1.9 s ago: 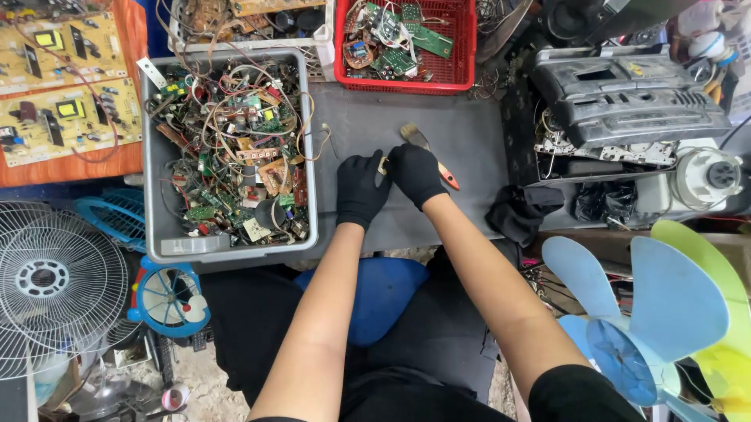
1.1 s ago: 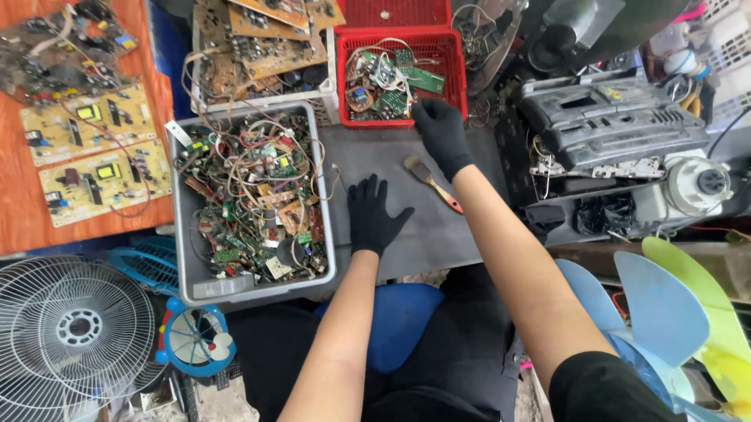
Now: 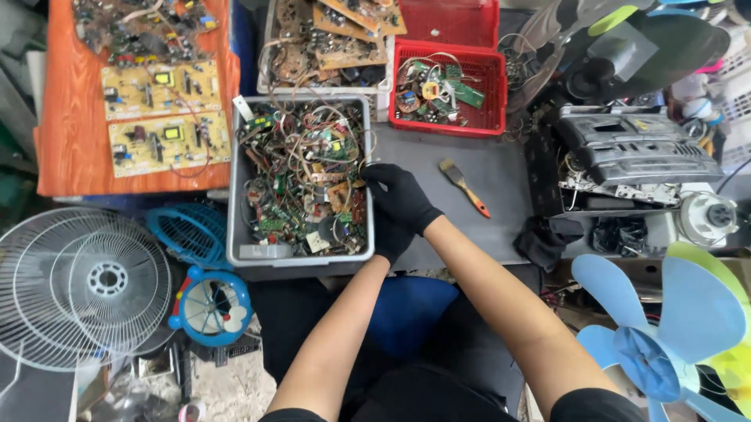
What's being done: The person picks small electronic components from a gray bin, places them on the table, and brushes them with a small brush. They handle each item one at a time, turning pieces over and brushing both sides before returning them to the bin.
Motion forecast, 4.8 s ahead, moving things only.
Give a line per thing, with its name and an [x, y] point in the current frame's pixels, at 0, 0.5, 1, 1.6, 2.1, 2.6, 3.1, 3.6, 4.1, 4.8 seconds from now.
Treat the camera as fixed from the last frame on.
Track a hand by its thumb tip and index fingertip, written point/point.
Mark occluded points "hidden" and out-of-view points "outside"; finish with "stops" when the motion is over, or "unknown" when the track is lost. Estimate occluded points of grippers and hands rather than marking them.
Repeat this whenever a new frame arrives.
tan circuit board with wires: [339, 196] hidden hidden hidden hidden hidden hidden hidden hidden [333, 217]
small narrow board with orange parts: hidden hidden hidden hidden [280, 209] [276, 219] [273, 229] [272, 232] [273, 232] [289, 238]
left hand: [420, 218]/[412, 207] [354, 264]/[355, 257] [289, 223]/[270, 213] [279, 225]/[278, 217] [276, 215]/[272, 206] [274, 229]/[277, 204] [289, 226]/[276, 213] [290, 227]/[279, 216] [290, 228]/[280, 217] [299, 230]/[291, 220]
right hand: [367, 181]/[360, 173] [319, 206]/[317, 182] [319, 206]/[317, 194] [322, 206]/[319, 196] [323, 206]/[320, 197] [318, 218]/[318, 202] [305, 224]/[309, 218] [337, 190]/[331, 184] [320, 188]/[321, 171] [344, 166]/[331, 173]

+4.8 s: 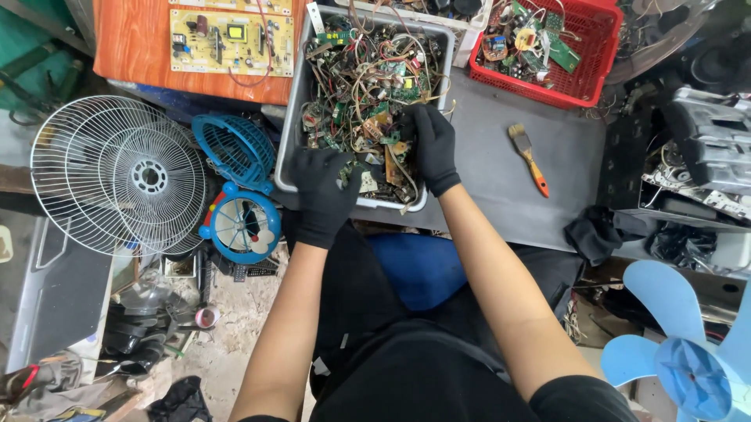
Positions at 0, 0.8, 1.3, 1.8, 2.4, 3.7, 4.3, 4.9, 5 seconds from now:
small green circuit board with tan reverse: hidden hidden hidden hidden [389, 128] [378, 143] [372, 143] stops
tan circuit board with wires: [395, 162] [372, 153] [355, 142] [363, 144] [380, 151] [376, 168] stops
left hand: [358, 168]/[352, 156] [356, 159]/[354, 171] [339, 154]/[343, 158] [353, 163]/[352, 169] [367, 155]/[366, 155] [375, 151]/[373, 151] [370, 151]/[366, 144] stops
right hand: [422, 108]/[404, 112] [397, 118]/[395, 119] [372, 154]/[369, 131] [402, 125]/[421, 92] [394, 132]/[397, 131] [390, 139]/[386, 130] [383, 147]/[383, 142] stops

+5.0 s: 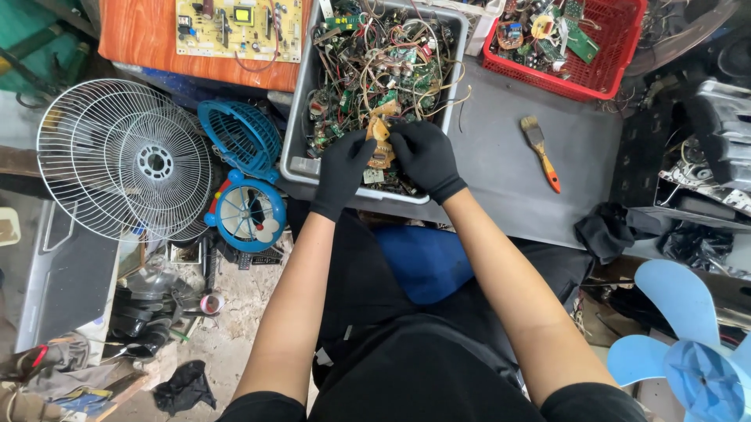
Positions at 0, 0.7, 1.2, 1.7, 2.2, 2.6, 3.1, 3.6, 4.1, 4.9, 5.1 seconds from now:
small brush with orange handle: [541, 154] [541, 154] [541, 154] [541, 154] [540, 151] [537, 151] [562, 150] [555, 158] [532, 169] [516, 170] [527, 161]
small green circuit board with tan reverse: [378, 129] [393, 139] [461, 161] [513, 177] [499, 164] stops
left hand: [372, 140]/[371, 134] [368, 142]/[363, 128] [408, 148]/[419, 169] [507, 189]/[501, 193] [486, 173]/[485, 180] [487, 174]/[483, 176] [486, 176]/[481, 177] stops
right hand: [389, 134]/[391, 134] [412, 143]/[411, 140] [479, 170]/[480, 159] [529, 185]/[534, 171] [544, 173]/[564, 158] [544, 167]/[558, 164] [573, 157]/[587, 149] [557, 161]/[564, 152] [532, 165]/[535, 160] [520, 164]/[521, 161] [526, 153]/[530, 150]

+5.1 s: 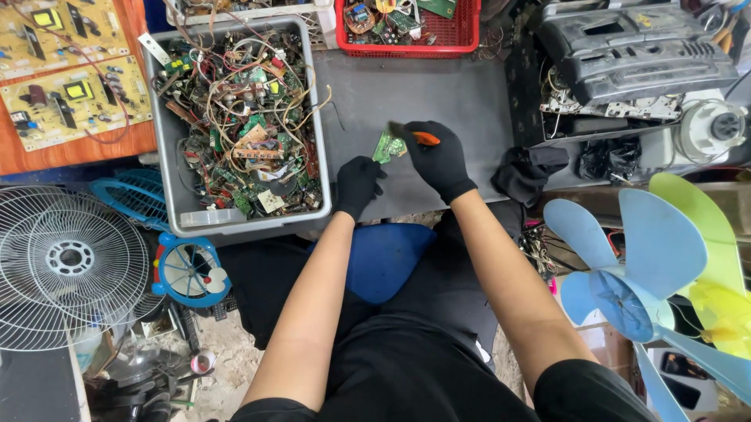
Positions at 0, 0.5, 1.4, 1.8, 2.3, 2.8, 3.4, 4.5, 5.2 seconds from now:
small brush with orange handle: [413, 135] [413, 128] [420, 140] [422, 144] [429, 138] [437, 139] [420, 148] [408, 157] [422, 135]
right hand: [401, 131]/[405, 126] [405, 129]/[406, 126] [410, 135]/[411, 132] [415, 139]/[417, 140] [422, 135]/[426, 131] [432, 132]/[433, 131] [414, 144]/[415, 143] [398, 153]/[400, 152] [416, 134]/[414, 128]

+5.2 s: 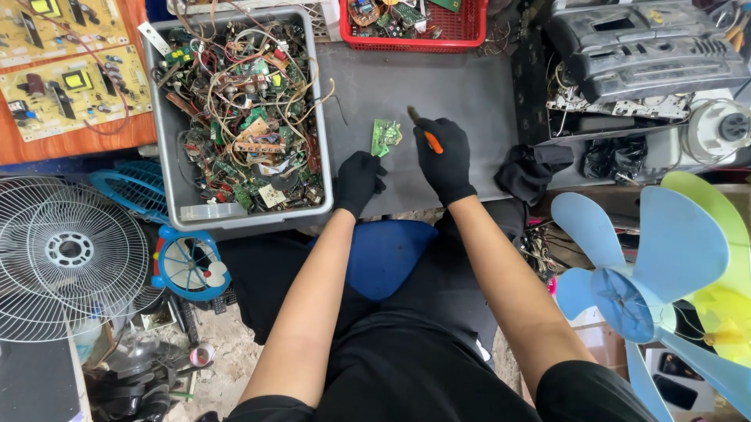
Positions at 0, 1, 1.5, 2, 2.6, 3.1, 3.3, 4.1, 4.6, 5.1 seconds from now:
small brush with orange handle: [425, 130] [404, 127] [431, 131] [420, 149] [411, 145] [416, 133] [432, 129] [405, 130] [406, 133] [403, 148]
right hand: [418, 129]/[417, 123] [394, 124]/[395, 117] [419, 126]/[419, 124] [409, 145]/[409, 142] [403, 142]/[404, 138] [406, 129]/[407, 127] [426, 126]/[425, 123] [399, 137]/[401, 126] [399, 142]/[401, 131] [401, 146]/[403, 139]

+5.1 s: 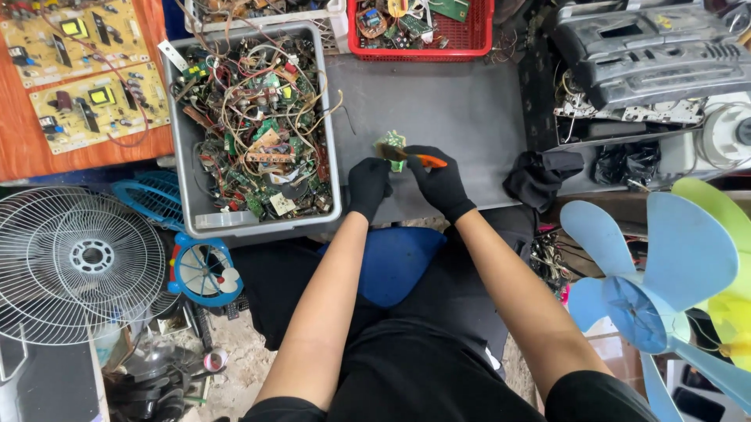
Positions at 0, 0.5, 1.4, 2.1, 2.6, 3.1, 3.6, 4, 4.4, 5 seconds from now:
small brush with orange handle: [411, 156] [427, 142] [432, 145] [415, 154] [414, 141] [418, 139] [423, 145] [445, 145] [457, 144] [456, 145]
small green circuit board with tan reverse: [392, 150] [392, 149] [391, 152] [391, 152] [388, 156] [389, 153] [387, 152] [389, 152] [399, 153] [403, 162]
left hand: [388, 164]/[390, 168] [388, 165]/[389, 171] [391, 170]/[391, 170] [391, 170]/[389, 178] [391, 170]/[390, 174] [390, 173]/[389, 176] [390, 171]/[387, 175] [390, 172]/[387, 176] [388, 168]/[387, 162] [418, 181]/[384, 139]
right hand: [409, 154]/[411, 147] [425, 140]/[426, 137] [427, 142]/[430, 138] [407, 151]/[409, 146] [408, 140]/[409, 134] [412, 138]/[412, 133] [417, 143]/[420, 138] [444, 142]/[443, 139] [460, 139]/[459, 138] [461, 140]/[461, 138]

